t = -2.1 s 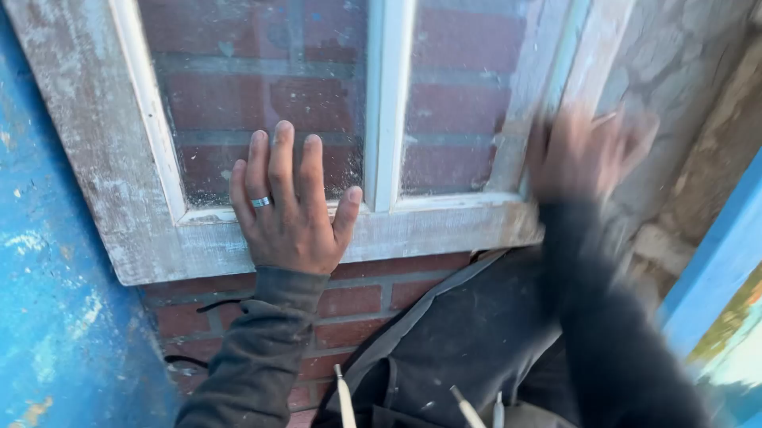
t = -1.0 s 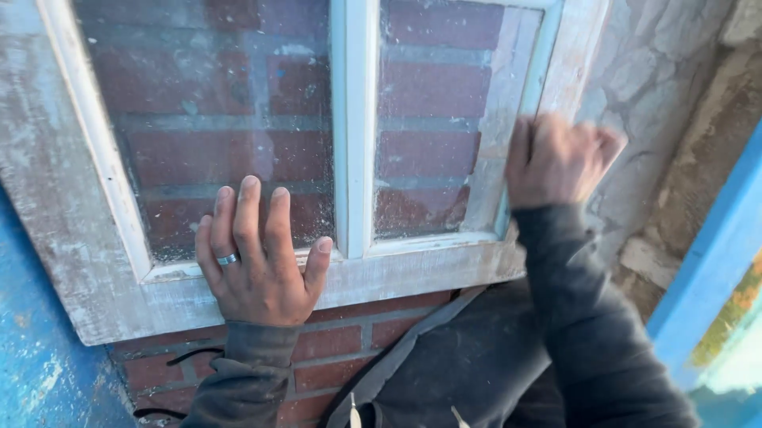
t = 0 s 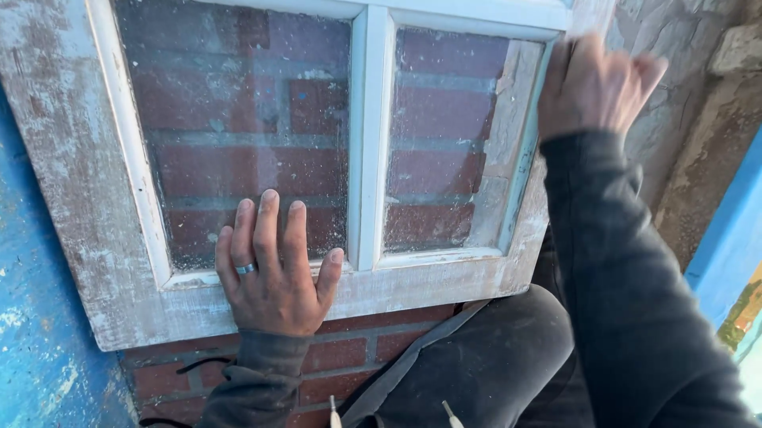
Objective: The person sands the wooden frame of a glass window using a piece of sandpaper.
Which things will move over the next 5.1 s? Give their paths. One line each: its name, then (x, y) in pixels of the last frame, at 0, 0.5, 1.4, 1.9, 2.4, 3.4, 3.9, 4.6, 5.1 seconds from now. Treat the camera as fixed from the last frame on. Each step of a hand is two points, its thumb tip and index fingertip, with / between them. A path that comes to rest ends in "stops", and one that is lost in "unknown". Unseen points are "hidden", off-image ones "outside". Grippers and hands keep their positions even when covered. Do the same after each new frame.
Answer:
small folded piece of reddish-brown sandpaper: (570, 51) (549, 108) (553, 56) (536, 146) hidden hidden (400, 369) (209, 335) (197, 276)
left hand: (338, 252)/(298, 209) (335, 249)/(299, 204) (334, 248)/(298, 206) (330, 248)/(295, 205) (331, 249)/(295, 210) (319, 309)/(286, 275) (408, 415)/(392, 371) (201, 348)/(196, 325) (205, 283)/(210, 259)
right hand: (567, 65)/(569, 94) (545, 86)/(558, 107) (546, 55)/(561, 88) (531, 126)/(551, 146) (545, 170)/(538, 127) (480, 313)/(493, 288) (395, 387)/(383, 326) (316, 343)/(287, 297) (395, 289)/(349, 267)

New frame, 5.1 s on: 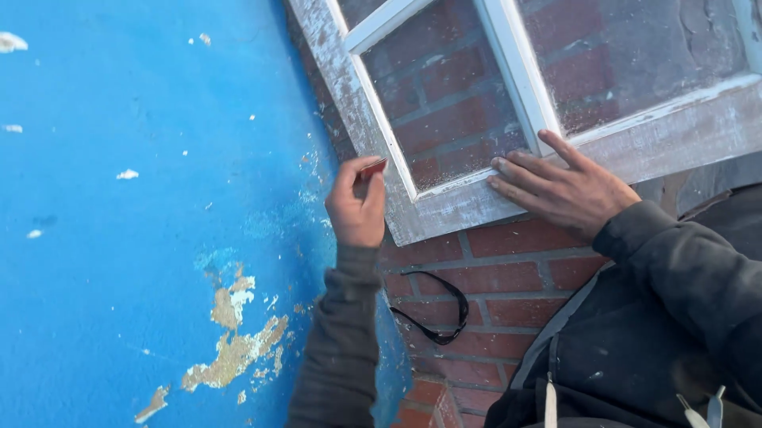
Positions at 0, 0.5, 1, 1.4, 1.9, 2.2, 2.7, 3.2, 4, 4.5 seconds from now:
small folded piece of reddish-brown sandpaper: (373, 170) (409, 145) (406, 154) hidden hidden hidden hidden hidden hidden hidden
left hand: (378, 176)/(375, 160) (394, 142)/(407, 138) (396, 171)/(409, 164) (398, 171)/(401, 172) (402, 178)/(401, 181) (399, 170)/(401, 170) (396, 180)/(394, 183) (394, 167)/(393, 171) (394, 174)/(396, 174) (397, 182)/(396, 179)
right hand: (547, 203)/(490, 182) (500, 112)/(526, 47) (493, 109)/(528, 47) (499, 121)/(523, 61) (501, 113)/(522, 54) (508, 119)/(528, 63) (509, 117)/(521, 61) (501, 126)/(514, 62) (507, 116)/(517, 63) (505, 114)/(519, 60)

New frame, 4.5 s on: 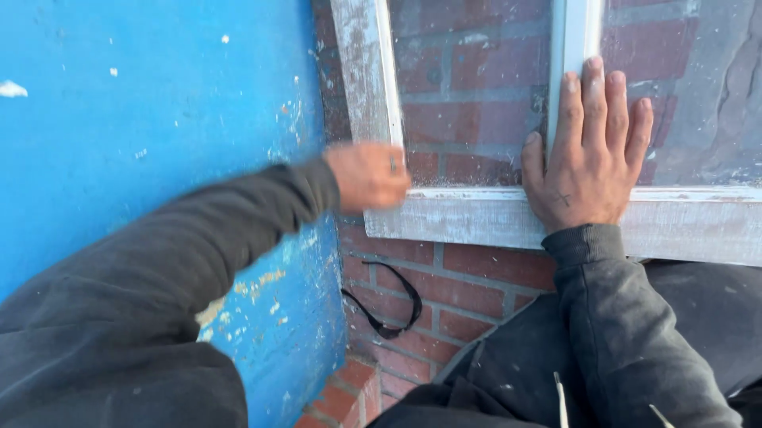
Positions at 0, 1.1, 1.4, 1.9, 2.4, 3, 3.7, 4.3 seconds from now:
left hand: (388, 170)/(388, 167) (392, 178)/(399, 179) (392, 182)/(397, 180) (386, 184)/(396, 185) (384, 180)/(397, 177) stops

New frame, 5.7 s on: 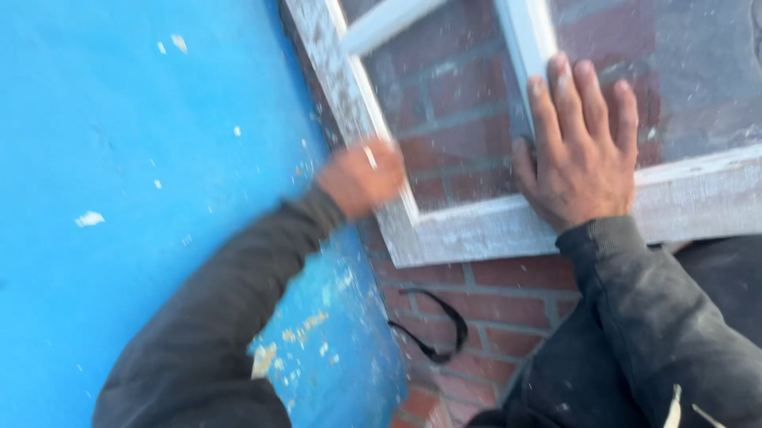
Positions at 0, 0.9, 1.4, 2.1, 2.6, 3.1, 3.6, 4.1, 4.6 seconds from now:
small folded piece of reddish-brown sandpaper: hidden (380, 110) (396, 142) (396, 143) (395, 144) (372, 78) hidden hidden hidden
left hand: (393, 193)/(405, 187) (375, 134)/(386, 130) (384, 141)/(394, 141) (374, 125)/(386, 122) (381, 142)/(393, 136) (368, 120)/(376, 116) (375, 135)/(386, 131) (366, 111)/(377, 105) (381, 146)/(396, 140)

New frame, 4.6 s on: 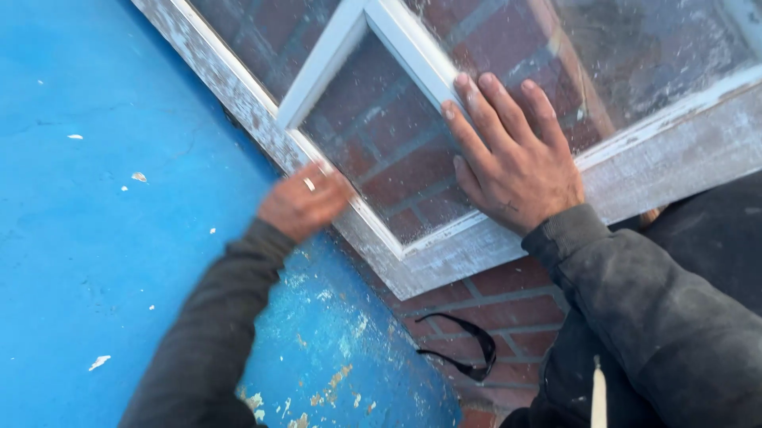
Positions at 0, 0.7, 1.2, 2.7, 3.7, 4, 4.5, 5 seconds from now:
small folded piece of reddish-brown sandpaper: hidden hidden hidden (376, 219) (378, 215) (348, 198) (370, 230) (379, 222)
left hand: (333, 196)/(345, 186) (324, 183)/(335, 175) (350, 210)/(357, 201) (354, 241)/(329, 227) (346, 248)/(337, 225) (345, 251)/(338, 224) stops
right hand: (461, 158)/(448, 103) (462, 158)/(448, 101) (461, 154)/(448, 98) (376, 222)/(379, 205) (377, 224)/(389, 218) (346, 201)/(344, 198) (384, 244)/(372, 229) (384, 231)/(375, 203)

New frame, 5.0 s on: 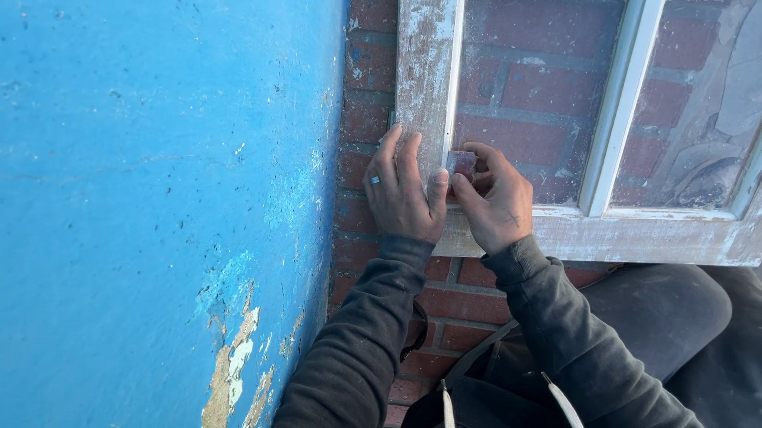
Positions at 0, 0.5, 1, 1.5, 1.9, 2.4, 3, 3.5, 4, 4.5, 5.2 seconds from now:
small folded piece of reddish-brown sandpaper: (461, 165) (457, 172) (457, 148) (457, 178) (456, 165) (459, 162) (464, 108) (468, 83) (468, 136) (466, 121) (472, 71)
right hand: (461, 178)/(472, 144) (449, 181)/(465, 157) (450, 150)/(459, 145) (451, 168)/(458, 170) (450, 157)/(460, 161) (453, 162)/(462, 165) (452, 105)/(465, 111) (458, 88)/(470, 90) (458, 136)/(466, 127) (461, 104)/(466, 101) (464, 67)/(471, 69)

